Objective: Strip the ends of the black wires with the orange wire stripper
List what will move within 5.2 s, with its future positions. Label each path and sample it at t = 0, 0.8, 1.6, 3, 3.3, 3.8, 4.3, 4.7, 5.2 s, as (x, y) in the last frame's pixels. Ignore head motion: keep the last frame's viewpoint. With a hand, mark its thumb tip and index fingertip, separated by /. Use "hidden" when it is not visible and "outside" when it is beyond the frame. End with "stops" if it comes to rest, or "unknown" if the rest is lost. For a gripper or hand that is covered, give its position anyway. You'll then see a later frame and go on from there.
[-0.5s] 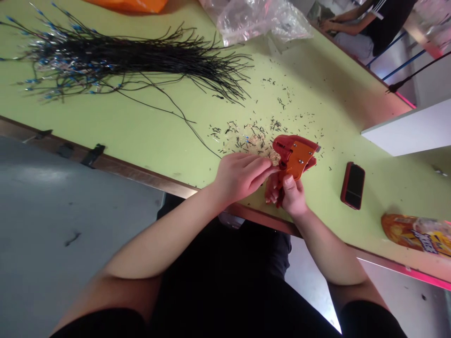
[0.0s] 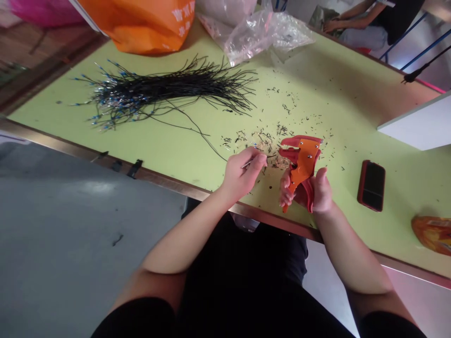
orange wire stripper: (303, 166) (288, 176) (292, 172) (371, 158) (319, 164) (293, 170) (290, 175) (282, 176) (280, 175)
single black wire: (215, 150) (215, 152) (215, 152) (202, 136) (211, 145) (211, 149) (216, 149) (224, 146) (227, 146)
left hand: (267, 156)/(263, 169) (252, 151)/(258, 170) (267, 148)/(255, 169) (229, 127)/(233, 158) (258, 146)/(250, 167) (257, 146)/(250, 170) (260, 150)/(249, 174) stops
right hand: (330, 168)/(287, 188) (304, 181)/(277, 201) (297, 184)/(285, 199) (379, 160)/(339, 173) (326, 174)/(292, 180) (321, 172)/(275, 194) (306, 177)/(274, 199) (300, 179)/(269, 198) (295, 176)/(267, 195)

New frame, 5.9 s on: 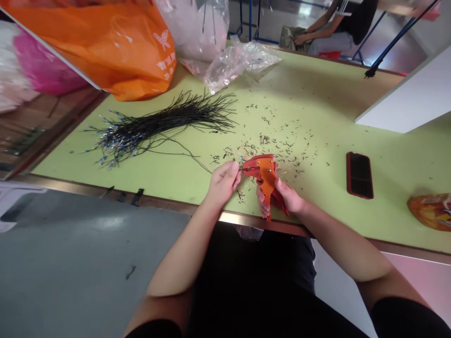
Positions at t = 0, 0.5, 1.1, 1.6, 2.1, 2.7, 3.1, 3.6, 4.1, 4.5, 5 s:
orange wire stripper: (266, 178) (267, 178) (266, 178) (266, 182) (304, 167) (280, 169) (275, 171) (273, 171) (279, 164) (280, 162) (268, 170)
single black wire: (204, 167) (204, 166) (212, 161) (215, 162) (197, 155) (205, 169) (209, 173) (207, 175) (202, 171) (203, 172) (206, 176)
left hand: (237, 161)/(236, 185) (238, 163)/(235, 185) (241, 160)/(230, 182) (242, 163)/(224, 185) (221, 157)/(207, 179) (245, 165)/(241, 184) (253, 169)/(247, 184) (253, 170)/(246, 187) (242, 163)/(241, 182) (245, 166)/(244, 183) (251, 170)/(246, 187)
right hand: (276, 178)/(263, 201) (275, 182)/(264, 202) (274, 190)/(266, 203) (281, 192)/(264, 206) (327, 166)/(301, 183) (293, 172)/(267, 186) (289, 172)/(262, 187) (279, 190)/(255, 183) (256, 179)/(258, 176) (264, 177)/(262, 170) (259, 187)/(256, 190)

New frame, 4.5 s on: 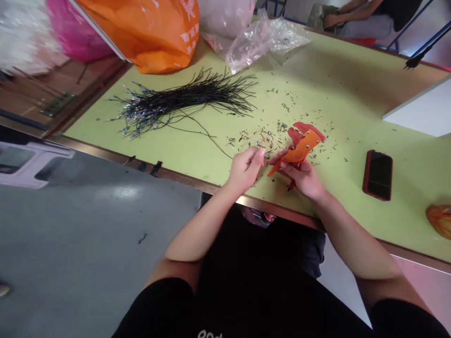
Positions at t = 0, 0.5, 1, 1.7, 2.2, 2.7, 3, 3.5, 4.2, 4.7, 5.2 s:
orange wire stripper: (300, 150) (286, 157) (287, 157) (290, 158) (291, 157) (293, 160) (288, 164) (283, 164) (280, 167) (281, 166) (282, 163)
left hand: (265, 150)/(259, 168) (271, 154)/(262, 171) (276, 161)/(266, 177) (281, 170)/(270, 183) (282, 172)/(269, 182) (261, 150)/(256, 168) (255, 146)/(255, 158) (257, 145)/(255, 159) stops
right hand: (281, 163)/(278, 157) (276, 172)/(270, 176) (290, 165)/(270, 171) (298, 164)/(270, 171) (296, 162)/(274, 175) (312, 156)/(280, 178) (303, 163)/(275, 183) (297, 165)/(270, 182) (287, 168)/(269, 183) (282, 167)/(274, 188) (290, 167)/(274, 185)

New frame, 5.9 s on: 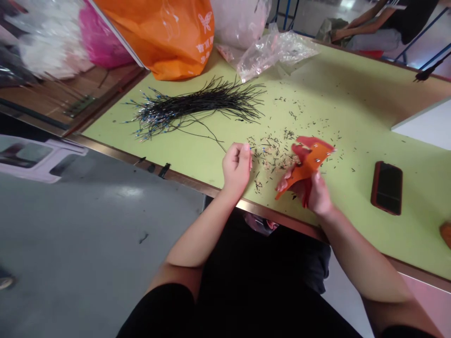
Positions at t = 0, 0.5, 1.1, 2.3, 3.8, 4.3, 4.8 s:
orange wire stripper: (308, 164) (294, 169) (298, 168) stops
single black wire: (219, 144) (222, 147) (223, 149) (224, 150) (233, 160) stops
left hand: (249, 143)/(250, 157) (258, 149)/(257, 162) (261, 153)/(259, 164) (266, 153)/(259, 164) (282, 176)/(281, 178) stops
right hand: (317, 170)/(289, 177) (305, 175)/(277, 182) (298, 174)/(286, 187) (306, 169)/(284, 173) (302, 172)/(278, 177) (299, 172)/(281, 175) (297, 174)/(283, 179)

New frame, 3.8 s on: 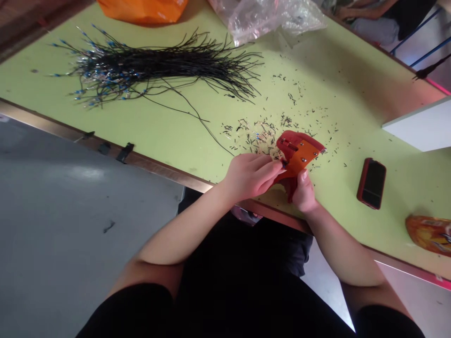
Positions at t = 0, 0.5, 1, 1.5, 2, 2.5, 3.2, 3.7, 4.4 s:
orange wire stripper: (297, 160) (300, 159) (298, 160) (314, 156) (297, 168) (293, 166) (292, 164) (306, 159) (334, 153)
single black wire: (222, 146) (222, 147) (221, 147) (219, 143) (217, 141) (216, 140) (214, 139) (211, 135) (205, 125)
left hand: (279, 170)/(278, 172) (281, 170)/(279, 172) (280, 170)/(279, 172) (271, 158)/(271, 160) (265, 152)/(266, 152) (266, 153)/(266, 155) (265, 151)/(265, 152) (261, 142)/(262, 146) (256, 127)/(259, 124)
right hand: (303, 167)/(272, 170) (300, 168)/(277, 167) (297, 169)/(278, 172) (330, 159)/(290, 165) (312, 171)/(279, 186) (299, 169)/(277, 187) (293, 169)/(279, 186) (315, 164)/(284, 169) (334, 158)/(304, 159)

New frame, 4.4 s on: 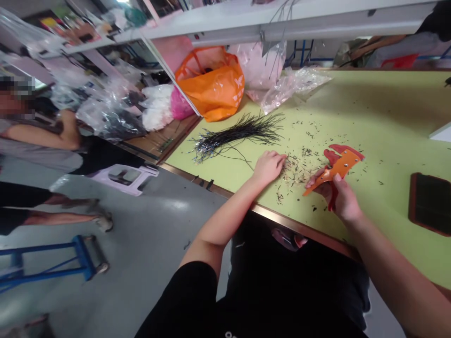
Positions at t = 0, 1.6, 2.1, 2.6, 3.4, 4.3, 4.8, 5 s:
orange wire stripper: (337, 170) (329, 167) (329, 168) (326, 168) (322, 173) (320, 174) (320, 173) (323, 171)
single black wire: (248, 164) hidden hidden (292, 180) (301, 161) stops
right hand: (335, 174)/(316, 178) (326, 175)/(310, 178) (327, 173)/(310, 176) (308, 176)/(307, 177) (323, 177)/(309, 187) (314, 179)/(309, 193) (315, 175)/(313, 194) (336, 171)/(323, 189)

